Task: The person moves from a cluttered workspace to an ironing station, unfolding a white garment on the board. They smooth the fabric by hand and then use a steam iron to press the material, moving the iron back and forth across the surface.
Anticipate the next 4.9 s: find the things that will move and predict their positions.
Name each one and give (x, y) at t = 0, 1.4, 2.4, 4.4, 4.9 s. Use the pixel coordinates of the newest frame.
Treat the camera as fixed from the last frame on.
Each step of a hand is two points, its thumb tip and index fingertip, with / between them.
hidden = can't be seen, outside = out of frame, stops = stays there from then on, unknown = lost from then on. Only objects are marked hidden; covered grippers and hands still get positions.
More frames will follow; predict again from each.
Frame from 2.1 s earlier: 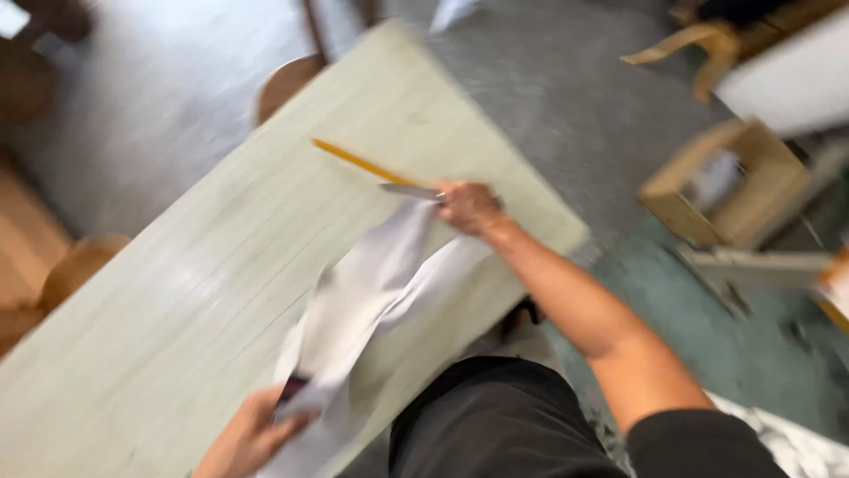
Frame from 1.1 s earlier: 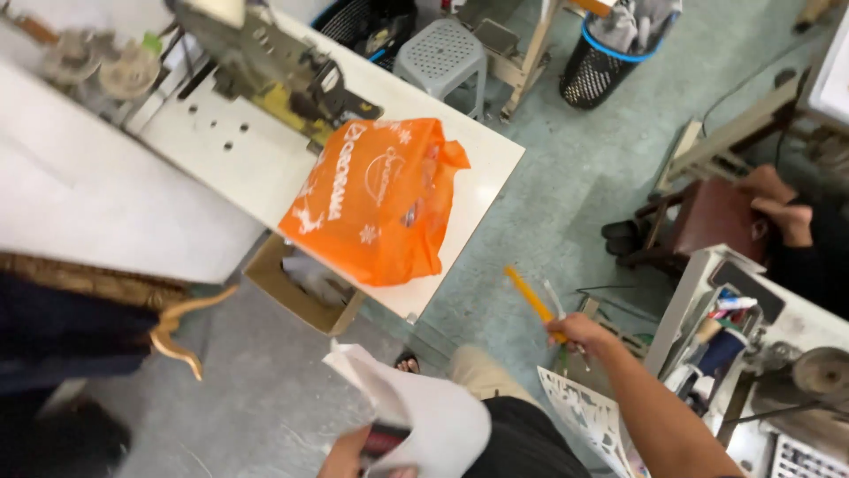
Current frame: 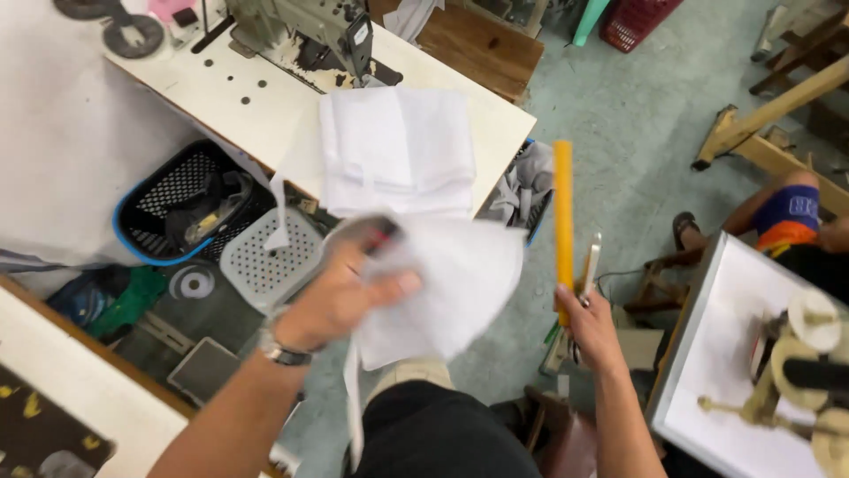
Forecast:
yellow ruler: (564, 228) (312, 96) stops
metal scissors: (588, 285) (386, 122) hidden hidden hidden
grey fabric piece with red and black stripe: (405, 272) (486, 187) (364, 103) (395, 100) (395, 100)
white collar-shaped interfacing strip: (451, 285) (516, 183) (416, 174) hidden (539, 214)
large light grey cloth: (527, 182) (527, 182) (527, 182) (552, 155) (668, 56)
left hand: (414, 281)/(424, 261) (489, 204)/(482, 226) (308, 77)/(318, 79) unknown
right hand: (560, 289)/(556, 309) (395, 149)/(387, 178) (517, 182)/(514, 193) (576, 155)/(579, 154) (701, 40)/(707, 32)

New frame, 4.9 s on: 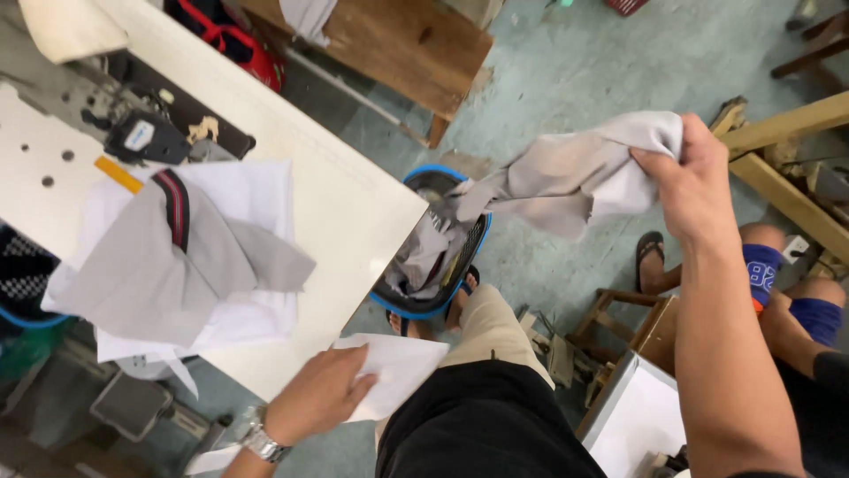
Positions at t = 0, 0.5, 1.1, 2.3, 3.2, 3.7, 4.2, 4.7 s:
white collar-shaped interfacing strip: (391, 372) (700, 209) outside outside outside outside outside outside
large light grey cloth: (577, 175) (665, 183) outside outside outside outside outside outside
left hand: (376, 379)/(360, 379) (544, 258)/(543, 221) outside outside outside outside outside outside
right hand: (631, 151)/(640, 141) (709, 171)/(715, 153) outside outside outside outside outside outside

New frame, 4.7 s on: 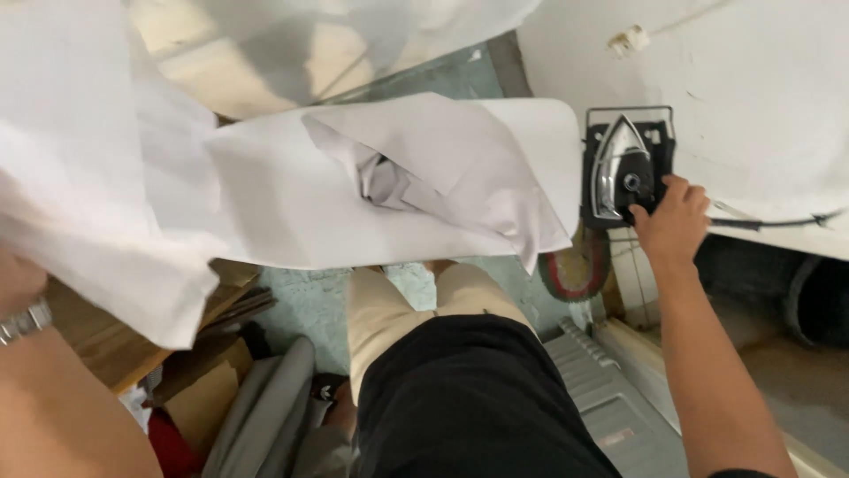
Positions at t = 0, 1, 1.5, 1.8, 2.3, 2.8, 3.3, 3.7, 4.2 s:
white collar-shaped interfacing strip: (93, 186) (131, 255) (131, 255) (131, 255) (131, 255) (131, 255) (70, 238) outside (456, 250)
large light grey cloth: (444, 173) (501, 172) outside (477, 9) (411, 104) (396, 179) (405, 165) stops
left hand: outside/(7, 181) (424, 153)/(430, 97) unknown
right hand: (633, 206)/(669, 178) (547, 148)/(557, 131) outside unknown

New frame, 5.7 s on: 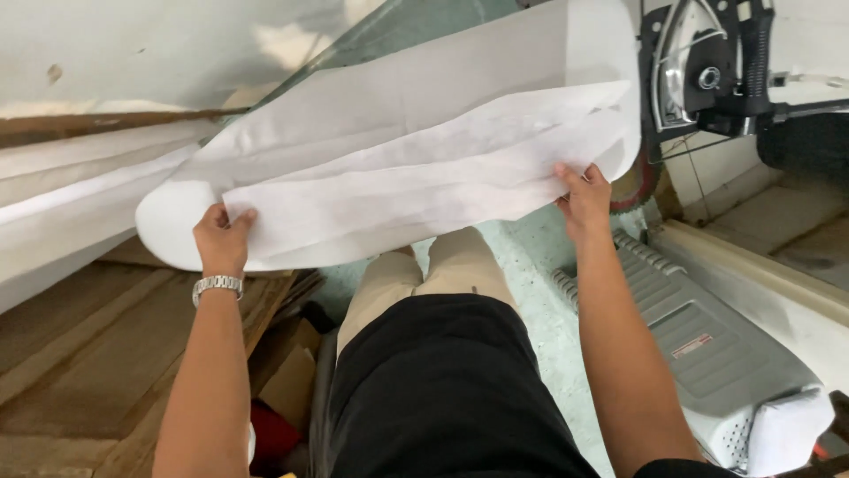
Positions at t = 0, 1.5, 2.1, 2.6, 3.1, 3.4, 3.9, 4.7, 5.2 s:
white collar-shaped interfacing strip: (424, 177) (407, 182) (547, 181) (582, 181) (592, 311) (471, 250) (482, 202) (543, 166) (623, 242)
large light grey cloth: (405, 100) (386, 109) (405, 146) (415, 146) (406, 148) (396, 141) (375, 172) (377, 156) (418, 194)
left hand: (252, 211)/(240, 207) (172, 189)/(176, 193) (270, 247)/(241, 237) (212, 209)/(207, 206) (233, 204)/(219, 180) (263, 214)/(258, 206) (135, 286)/(133, 300) (248, 188)/(198, 170) (458, 298)/(440, 187)
right hand: (559, 159)/(571, 157) (579, 156)/(593, 157) (645, 141)/(653, 134) (699, 144)/(702, 122) (637, 228)/(628, 216) (509, 136)/(523, 129) (549, 132)/(559, 122) (579, 90)/(597, 76) (726, 248)/(681, 203)

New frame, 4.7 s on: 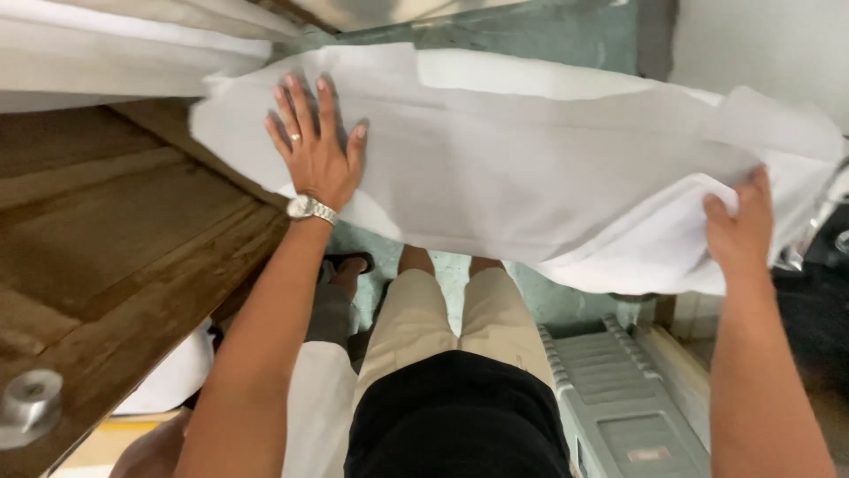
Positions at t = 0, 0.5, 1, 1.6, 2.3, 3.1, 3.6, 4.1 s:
white collar-shaped interfacing strip: (643, 250) (728, 369) (639, 320) (502, 168) (497, 169) (484, 159) (476, 157) (472, 153)
white collar-shaped interfacing strip: hidden hidden (629, 353) (499, 194) (496, 195) (481, 170) (475, 162) (472, 159)
large light grey cloth: (511, 166) (549, 230) stops
left hand: (362, 129)/(321, 85) (550, 351)/(589, 236) (419, 231)/(446, 215) (292, 105)/(278, 94) (333, 152)/(293, 129) (276, 118)/(266, 116) (271, 115)/(257, 99) (288, 160)/(248, 141)
right hand: (711, 198)/(729, 193) (831, 425)/(811, 365) outside (711, 178)/(744, 156) (702, 198)/(700, 205) (663, 169)/(666, 178) (681, 162)/(684, 166) (713, 165)/(711, 167)

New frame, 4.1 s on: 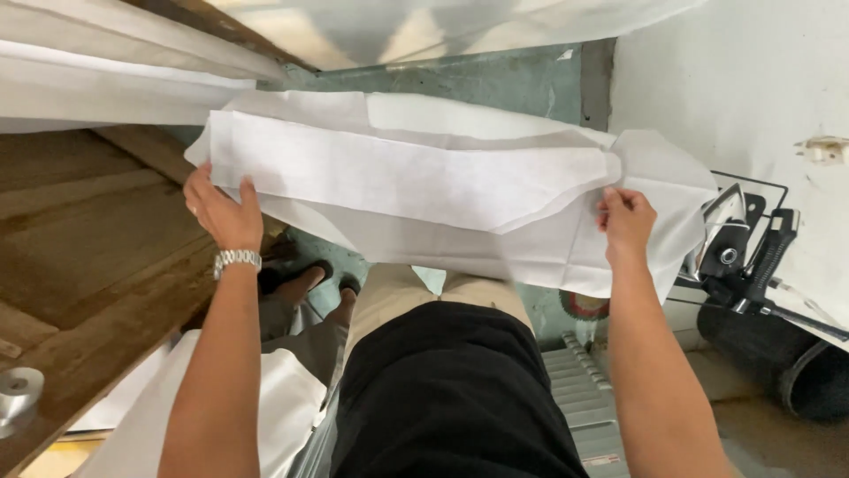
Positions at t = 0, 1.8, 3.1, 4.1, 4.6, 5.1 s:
white collar-shaped interfacing strip: (411, 175) (407, 177) (449, 180) (406, 181) (407, 178) (424, 180)
white collar-shaped interfacing strip: (411, 181) (704, 370) (572, 302) (600, 304) (597, 302) (588, 299)
left hand: (246, 180)/(208, 161) (223, 142)/(209, 146) (260, 167)/(239, 144) (221, 149)/(213, 137) (253, 161)/(210, 120) (338, 193)/(321, 150)
right hand: (610, 188)/(610, 190) (669, 344)/(673, 323) (573, 223)/(613, 199) (533, 210)/(574, 182) (532, 203)/(579, 177) (521, 210)/(561, 176)

